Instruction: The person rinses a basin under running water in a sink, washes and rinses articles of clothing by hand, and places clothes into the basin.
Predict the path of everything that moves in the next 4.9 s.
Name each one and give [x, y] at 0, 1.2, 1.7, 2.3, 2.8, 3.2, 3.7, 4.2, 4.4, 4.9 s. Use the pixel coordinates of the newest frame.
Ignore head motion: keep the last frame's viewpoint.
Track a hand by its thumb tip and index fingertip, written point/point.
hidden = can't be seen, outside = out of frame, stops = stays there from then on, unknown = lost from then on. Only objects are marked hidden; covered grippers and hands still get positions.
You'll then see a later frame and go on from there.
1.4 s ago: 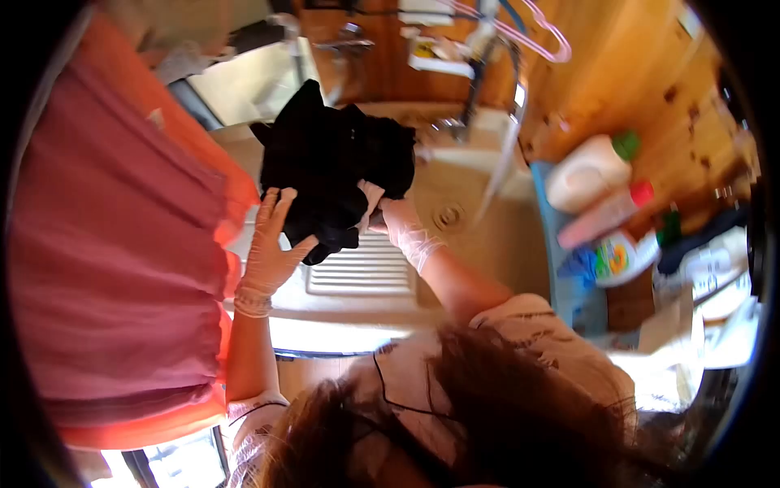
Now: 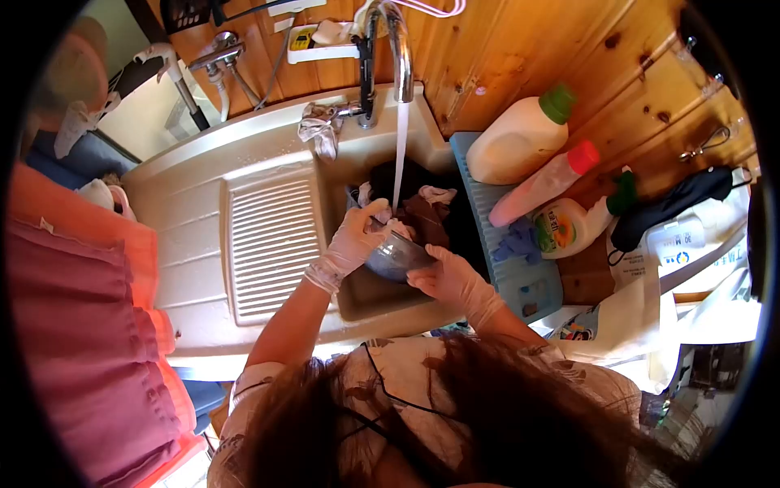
translucent gray plastic basin: [392, 250] [384, 203] [377, 211] [369, 212] [389, 193] [325, 217] [259, 232] [213, 207] [205, 205] [205, 210]
bundle of mostly black clothes: [420, 207] [414, 257] stops
small white patterned garment: hidden hidden hidden hidden hidden hidden hidden [374, 231] [373, 229] [362, 210]
left hand: [387, 230]/[384, 213] [275, 232]/[300, 233] [326, 254]/[349, 245] [305, 237]/[313, 232] [324, 229]/[325, 206] [383, 197]/[319, 127] [218, 270]/[188, 243] [200, 261]/[203, 259] [195, 255]/[201, 255] [236, 270]/[245, 262]
right hand: [426, 248]/[413, 264] [447, 181]/[447, 175] [406, 283]/[405, 284] [476, 226]/[468, 201] [453, 251]/[456, 234] [359, 267]/[355, 256] [332, 246]/[334, 216] [400, 227]/[407, 204] [375, 241]/[376, 233] [372, 189]/[368, 180]

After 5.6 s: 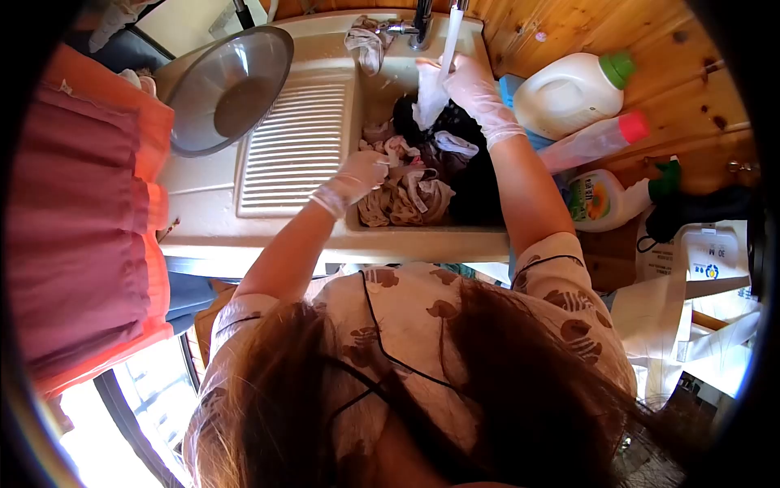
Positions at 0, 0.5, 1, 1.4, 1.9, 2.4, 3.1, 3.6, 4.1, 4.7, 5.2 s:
small white patterned garment: [429, 95] [447, 114] stops
left hand: [386, 170]/[387, 162] [395, 172]/[398, 168] [395, 181]/[398, 178] [389, 191]/[393, 186] [390, 195]/[399, 191] [394, 194]/[402, 190] [394, 195]/[404, 191] [393, 200]/[400, 197] [398, 197]/[409, 193] [392, 195]/[402, 192] [382, 163]/[390, 162]
right hand: [434, 72]/[441, 71] [433, 135]/[428, 133] [408, 179]/[405, 169] [392, 193]/[399, 180] [418, 175]/[414, 175] [404, 186]/[408, 180] [405, 189]/[408, 184] [417, 188]/[410, 187] [418, 193]/[417, 192] [435, 186]/[424, 182] [481, 262]/[455, 250]

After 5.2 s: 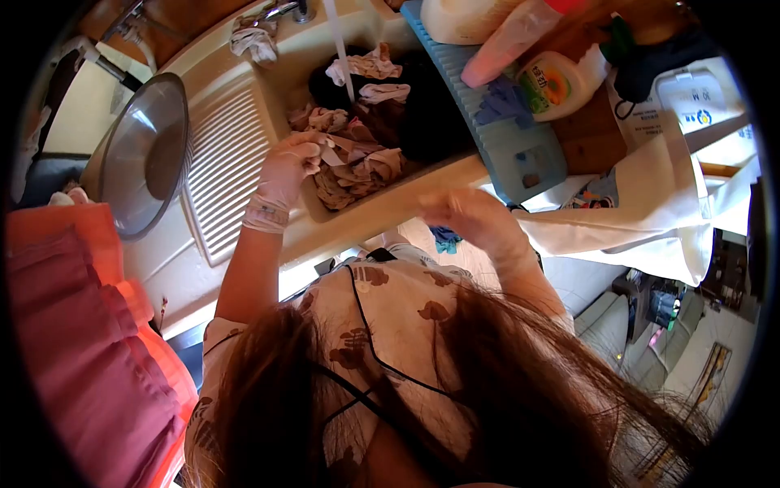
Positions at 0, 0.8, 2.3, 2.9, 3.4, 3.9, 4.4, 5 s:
cream beige garment: hidden hidden [316, 62] [318, 37] [314, 36] [291, 15] [317, 31] [289, 64]
left hand: [316, 146]/[324, 140] [280, 120]/[289, 114] [271, 138]/[277, 136] [295, 9]/[289, 17] [272, 43]/[298, 32] [285, 57]/[331, 31] [303, 33]/[322, 13] [284, 70]/[289, 45]
right hand: [461, 197]/[428, 196] [504, 222]/[466, 224] [306, 19]/[304, 9] outside [338, 7]/outside outside [306, 39]/[310, 24] [284, 58]/[279, 31]

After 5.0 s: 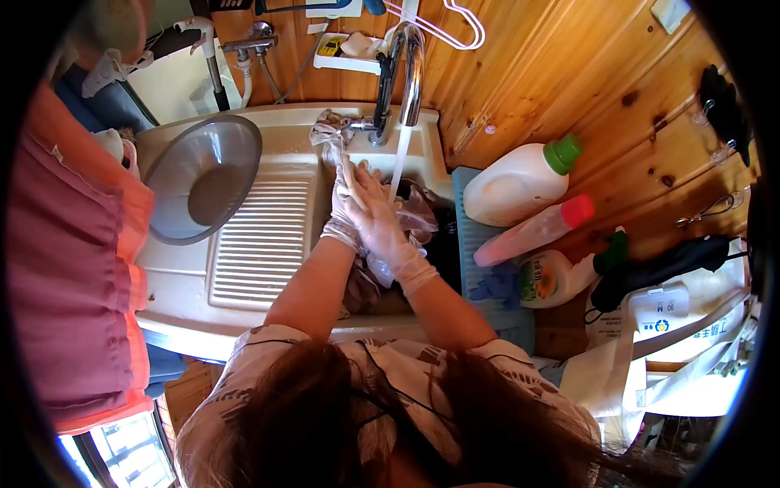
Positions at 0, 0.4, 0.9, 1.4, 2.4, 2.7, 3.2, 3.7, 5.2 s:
cream beige garment: [350, 189] [364, 189] [385, 196] [388, 182] [376, 159] [373, 166] [353, 181] [208, 170] [204, 184]
mauve pink garment: [412, 220] [412, 220] [412, 220] [412, 220] [412, 220] [412, 220] [412, 220] [374, 237] [390, 209]
left hand: [343, 186]/[357, 167] [352, 182]/[373, 173] [373, 182]/[392, 179] [367, 170]/[390, 177] [376, 150]/[406, 161] [380, 170]/[393, 158] [356, 171]/[369, 187] [206, 135]/[202, 129] [396, 200]/[401, 189]
right hand: [350, 193]/[356, 161] [356, 201]/[366, 171] [365, 176]/[367, 159] [398, 155]/[392, 156] [389, 174]/[405, 154] [377, 177]/[385, 171] [360, 188]/[368, 191] [375, 198]/[385, 192] [391, 184]/[396, 168]

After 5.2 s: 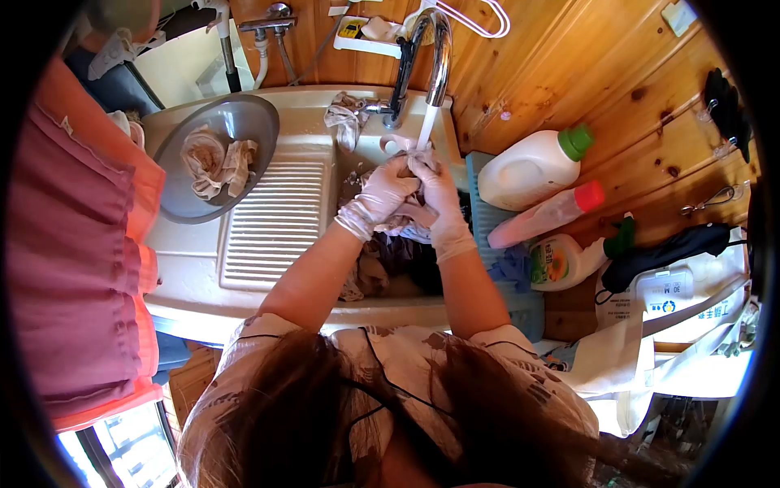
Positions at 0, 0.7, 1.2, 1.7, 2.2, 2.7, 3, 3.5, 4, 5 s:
mauve pink garment: [411, 189] [401, 184] [388, 177] [379, 173] [390, 192] [401, 185] [410, 171] [408, 178] [391, 193] [407, 189]
left hand: [418, 179]/[422, 169] [384, 165]/[388, 160] [382, 180]/[395, 172] [388, 170]/[400, 172] [389, 168]/[384, 146] [384, 145]/[392, 127] [381, 159]/[368, 134] [397, 137]/[407, 128] [403, 161]/[404, 150] [358, 189]/[396, 195]
right hand: [412, 164]/[416, 149] [429, 176]/[423, 158] [363, 197]/[372, 184] [378, 160]/[392, 168] [425, 171]/[428, 167] [410, 165]/[416, 146] [422, 152]/[418, 131] [441, 169]/[433, 160] [408, 169]/[425, 158] [465, 175]/[458, 153]

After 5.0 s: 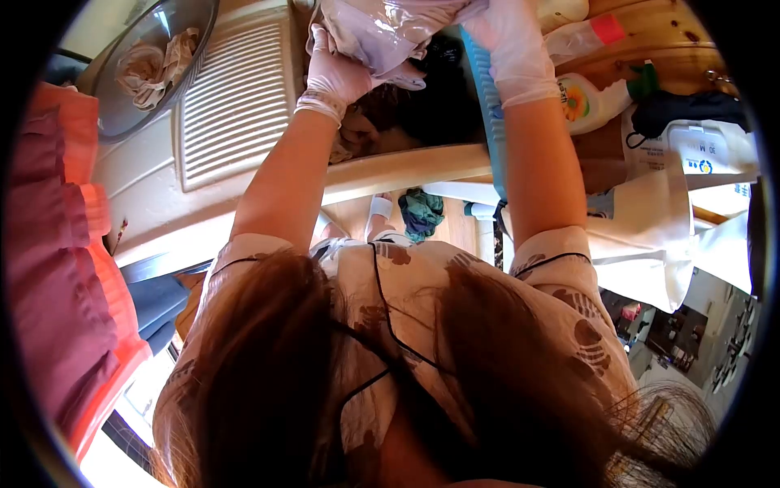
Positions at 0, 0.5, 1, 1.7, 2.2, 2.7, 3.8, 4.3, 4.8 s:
mauve pink garment: [384, 30] [349, 11] [391, 32] outside [426, 11] [397, 18] outside [357, 32] [171, 20]
left hand: [325, 21]/[374, 25] [388, 15]/[371, 2] [345, 14]/[365, 12] [339, 25]/[406, 52] outside outside outside [338, 2]/[344, 7] [157, 53]/[132, 44]
right hand: outside [363, 10]/outside outside outside [501, 22]/outside outside [372, 13]/outside [351, 55]/[358, 32] outside

